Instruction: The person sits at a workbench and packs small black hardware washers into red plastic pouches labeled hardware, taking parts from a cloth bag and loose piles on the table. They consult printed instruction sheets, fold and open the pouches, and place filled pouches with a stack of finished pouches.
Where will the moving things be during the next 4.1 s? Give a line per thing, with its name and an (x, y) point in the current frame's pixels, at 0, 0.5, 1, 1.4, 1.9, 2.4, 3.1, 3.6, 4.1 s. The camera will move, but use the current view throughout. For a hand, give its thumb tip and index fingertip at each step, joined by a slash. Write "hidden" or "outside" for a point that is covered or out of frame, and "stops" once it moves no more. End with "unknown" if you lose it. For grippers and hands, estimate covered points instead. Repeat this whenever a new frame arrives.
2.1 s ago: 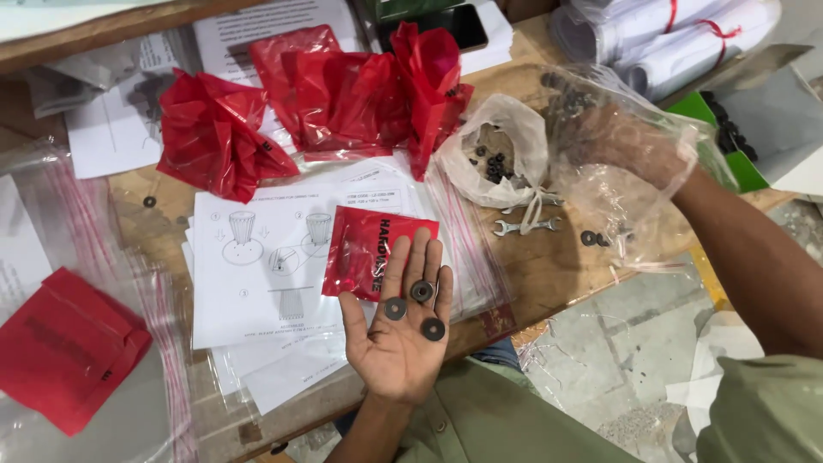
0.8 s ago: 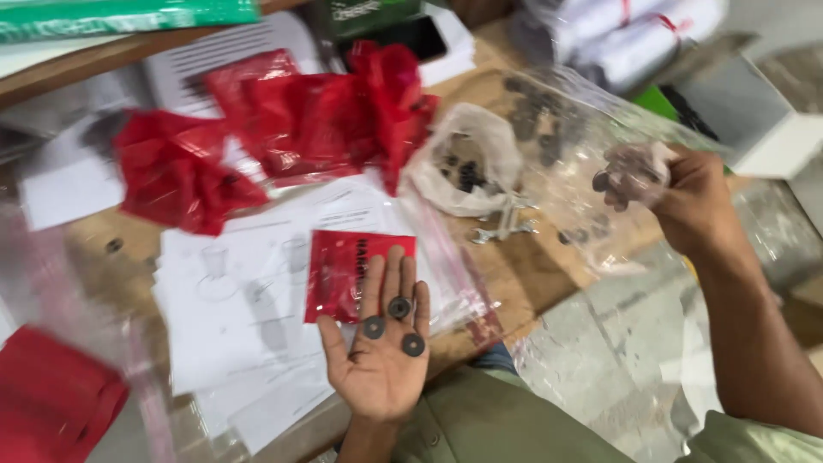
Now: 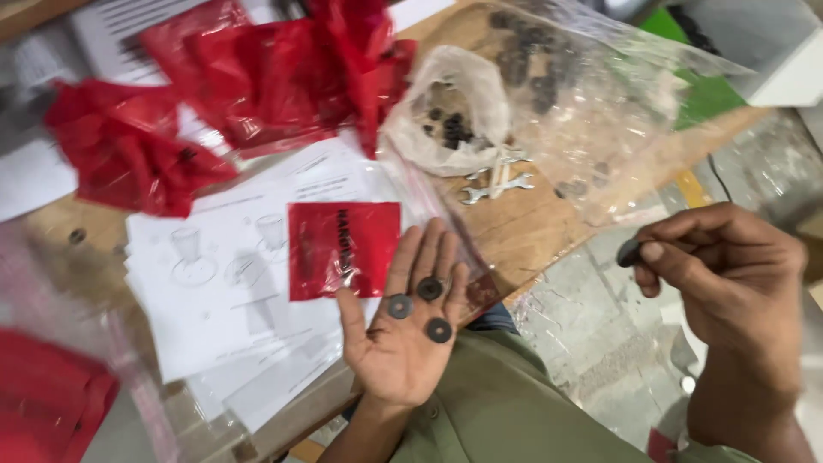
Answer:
clear zip bag of washers: (592, 109) (569, 105) (569, 105) (573, 96) (570, 92) (525, 92) (482, 155) stops
few black washers: (422, 309) (417, 301) (411, 303) (368, 318) (375, 312) (364, 310) (371, 306) (413, 287) (462, 276)
left hand: (336, 287)/(417, 228) (329, 285)/(407, 224) (323, 284)/(403, 227) (281, 310)/(349, 242) (290, 304)/(356, 237) (282, 307)/(343, 234) (282, 306)/(350, 228) (341, 321)/(382, 236) (377, 271)/(328, 245)
right hand: (656, 245)/(662, 239) (596, 192)/(596, 178) (639, 130)/(644, 120) (500, 78)/(489, 63) (546, 54)/(535, 37) (610, 232)/(605, 207) (451, 285)/(443, 263) (449, 241)/(412, 239) (475, 233)/(434, 248)

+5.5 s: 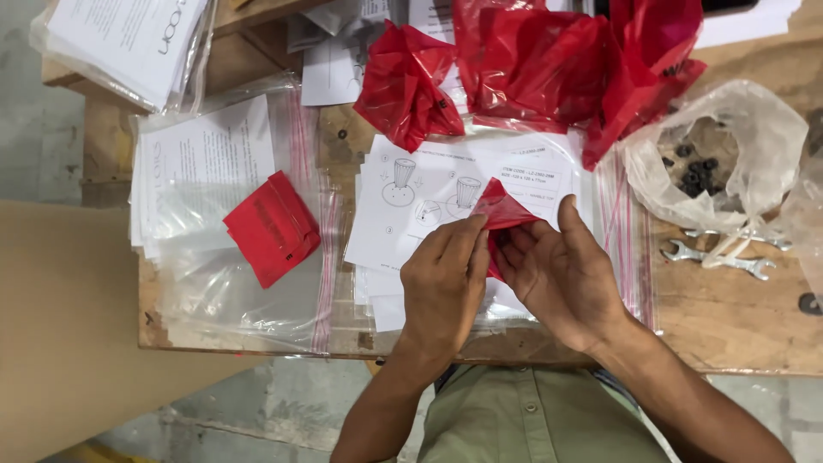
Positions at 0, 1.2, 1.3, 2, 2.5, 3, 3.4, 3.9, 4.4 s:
red hardware pouch: (502, 219) (359, 166) (313, 112) (357, 98) stops
red hardware pouch: (271, 228) (271, 228) (271, 228) (245, 232) (235, 208) (462, 236) (500, 245) (500, 285) (462, 258)
left hand: (484, 237)/(481, 214) (351, 187)/(337, 164) (314, 133)/(298, 112) (302, 210)/(246, 196) (240, 231)/(241, 222) (389, 231)/(399, 243) (447, 267)/(386, 223) (456, 285)/(465, 233) (476, 257)/(442, 230)
right hand: (573, 195)/(492, 208) (496, 228)/(497, 186) (500, 237)/(498, 203) (500, 269)/(496, 253) (501, 273)/(496, 251) (524, 246)/(518, 245) (523, 261)/(515, 247) (542, 289)/(535, 278) (498, 285)/(514, 239)

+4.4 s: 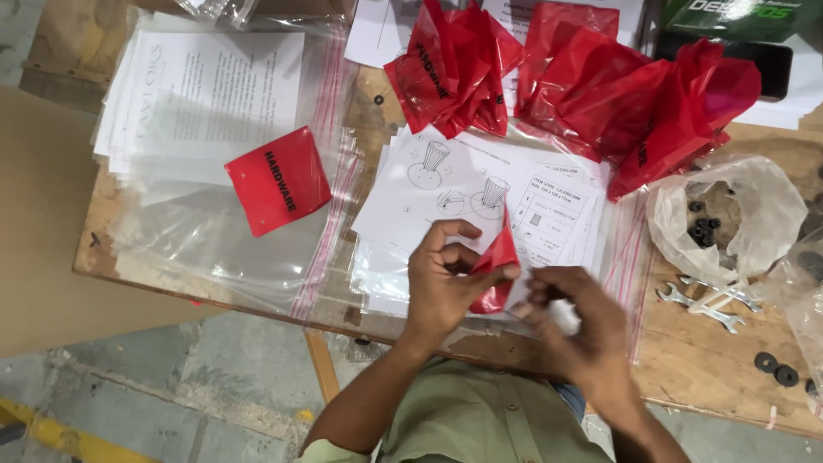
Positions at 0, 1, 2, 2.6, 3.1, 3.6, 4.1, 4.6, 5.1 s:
red hardware pouch: (495, 268) (523, 234) (551, 252) (545, 251) (547, 254) stops
left hand: (511, 270)/(479, 235) (488, 262)/(494, 237) (543, 309)/(503, 229) (535, 303)/(501, 232) stops
right hand: (527, 302)/(555, 263) (524, 285)/(508, 249) (713, 197)/(719, 186) (712, 208)/(706, 195) (788, 191)/(795, 168) (698, 195)/(701, 182) (755, 194)/(742, 182) (692, 208)/(697, 200) (692, 214)/(693, 200)

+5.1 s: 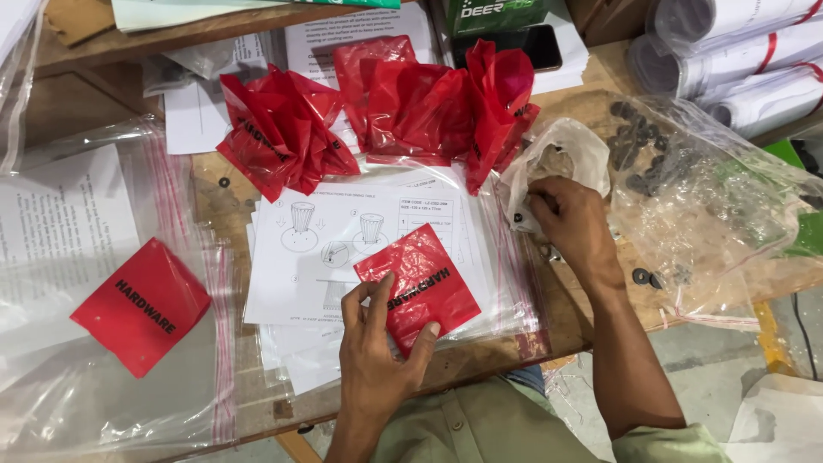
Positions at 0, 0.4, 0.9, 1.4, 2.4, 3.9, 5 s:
red hardware pouch: (418, 288) (417, 287) (411, 287) (412, 282) (415, 300) (430, 299) (436, 271)
handful of small black nuts: hidden hidden (531, 242) (492, 266) (467, 313) hidden hidden
small steel wrench: (561, 255) (561, 255) (561, 255) (561, 255) (561, 255) (561, 255) (597, 282)
left hand: (435, 327)/(386, 274) (436, 327)/(389, 275) (431, 331)/(385, 277) (427, 336)/(419, 310) (439, 319)/(442, 290) (416, 307)/(413, 297) (429, 273)/(427, 262)
right hand: (532, 197)/(530, 185) (520, 227)/(521, 218) (571, 230)/(532, 221) (561, 225)/(467, 239) (490, 286)/(456, 298) (498, 266)/(406, 285) (608, 304)/(609, 284)

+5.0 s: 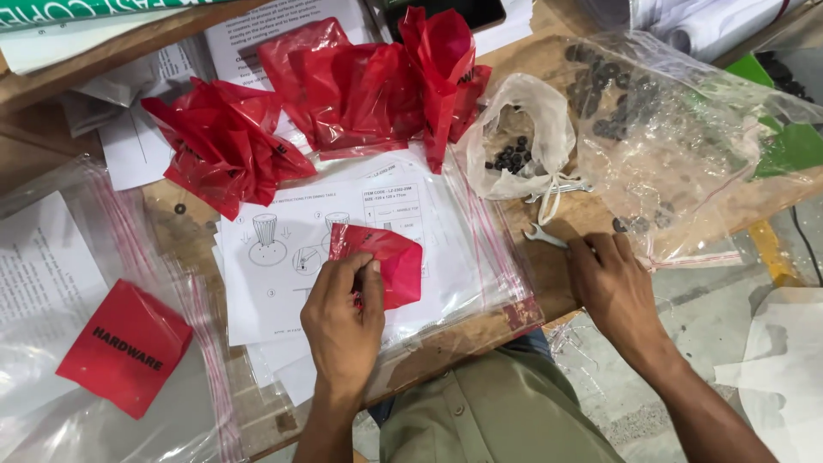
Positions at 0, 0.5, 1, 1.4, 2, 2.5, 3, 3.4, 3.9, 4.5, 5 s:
red hardware pouch: (378, 264) (380, 259) (370, 259) (382, 255) (385, 267) (385, 262) (395, 259) (397, 256) (394, 262) (370, 270) (370, 270)
clear zip bag of washers: (662, 148) (662, 148) (662, 148) (662, 148) (662, 148) (658, 130) (663, 126) (679, 128) (653, 137) (637, 133) (637, 133)
small steel wrench: (556, 240) (561, 293) (443, 302) hidden hidden hidden hidden hidden hidden hidden hidden
handful of black washers: hidden hidden hidden hidden hidden hidden hidden (609, 103) (698, 142) (435, 266) (387, 280)
left hand: (370, 267)/(366, 256) (366, 264)/(359, 252) (389, 273)/(385, 265) (390, 272)/(387, 264) (426, 272)/(415, 260) (427, 269)/(417, 253) (428, 269)/(419, 253) (429, 268)/(420, 250) (433, 277)/(410, 250) (366, 254)/(410, 219) (327, 270)/(366, 218)
right hand: (574, 259)/(572, 238) (610, 320)/(579, 290) (472, 322)/(463, 313) (410, 292)/(400, 264) (768, 259)/(731, 216) (606, 76)/(593, 54) (590, 96)/(582, 82) (641, 33)/(623, 24) (765, 111)/(734, 105) (442, 250)/(423, 243) (421, 227)/(406, 225)

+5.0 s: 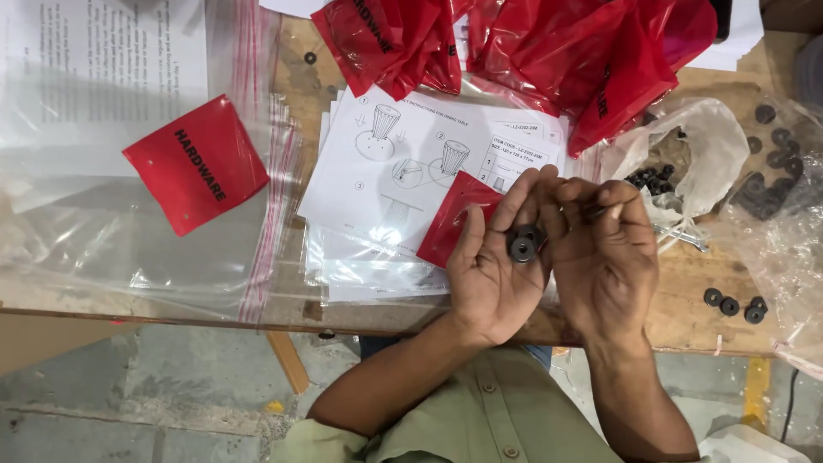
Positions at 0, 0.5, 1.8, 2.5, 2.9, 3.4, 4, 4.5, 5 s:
clear zip bag of washers: (782, 225) (782, 225) (782, 225) (782, 225) (782, 225) (782, 225) (782, 225) outside outside
handful of black washers: (525, 243) (532, 240) (529, 215) (535, 224) (533, 216) (536, 207) (557, 206) (571, 240) (588, 259)
left hand: (470, 203)/(533, 172) (472, 202)/(545, 175) (453, 200)/(526, 168) (461, 202)/(538, 174) (454, 202)/(533, 171) (452, 203)/(529, 170) (483, 200)/(550, 176) (568, 232)/(585, 210) (573, 252)/(613, 220)
right hand: (618, 210)/(600, 201) (576, 216)/(560, 194) (546, 261)/(542, 227) (549, 220)/(563, 174) (527, 275)/(534, 231) (542, 235)/(559, 195) (567, 301)/(574, 267) outside (631, 240)/(594, 218)

